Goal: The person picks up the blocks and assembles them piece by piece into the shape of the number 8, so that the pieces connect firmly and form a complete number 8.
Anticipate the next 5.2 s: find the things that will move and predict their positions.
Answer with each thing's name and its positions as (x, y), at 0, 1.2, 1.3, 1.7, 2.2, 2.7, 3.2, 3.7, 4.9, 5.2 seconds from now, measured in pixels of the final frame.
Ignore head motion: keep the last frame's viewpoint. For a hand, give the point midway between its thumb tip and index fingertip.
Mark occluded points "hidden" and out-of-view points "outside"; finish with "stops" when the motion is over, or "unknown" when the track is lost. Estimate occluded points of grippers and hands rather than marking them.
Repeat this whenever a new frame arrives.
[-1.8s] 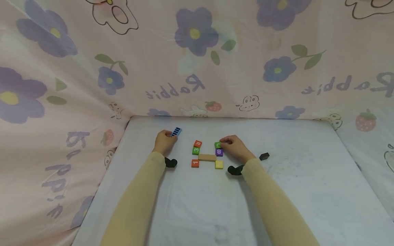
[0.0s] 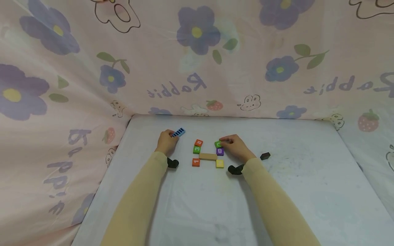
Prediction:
blue block with dark stripes: (178, 133) (207, 134) (207, 135) (208, 136) (209, 138) stops
left hand: (177, 136) (205, 135) (206, 135) (207, 135) (207, 137) (208, 138) (204, 136) (189, 142) (162, 161) (160, 164)
right hand: (222, 143) (222, 143) (223, 143) (222, 143) (222, 143) (223, 143) (223, 143) (224, 141) (223, 165) (224, 164)

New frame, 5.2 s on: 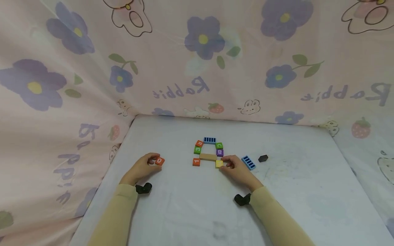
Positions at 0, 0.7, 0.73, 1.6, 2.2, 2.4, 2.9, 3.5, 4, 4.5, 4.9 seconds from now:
orange block marked 0: (160, 161) (161, 163) (161, 163) (187, 174) (197, 171) stops
left hand: (161, 162) (163, 163) (163, 163) (187, 176) (195, 175) (196, 174) (196, 173) stops
right hand: (223, 164) (224, 164) (224, 164) (224, 164) (224, 164) (224, 163) (224, 164) (224, 164) (224, 164) (224, 164) (233, 156)

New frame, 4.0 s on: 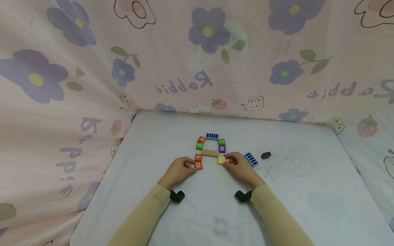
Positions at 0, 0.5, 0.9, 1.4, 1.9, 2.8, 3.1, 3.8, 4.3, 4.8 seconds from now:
black block with a white line: (266, 155) (266, 155) (266, 155) (266, 155) (266, 155) (259, 154) (244, 157) (225, 167) (222, 170) (222, 170)
right hand: (226, 161) (226, 161) (236, 153) (265, 149) (268, 155) (262, 154) (248, 158) (228, 170) stops

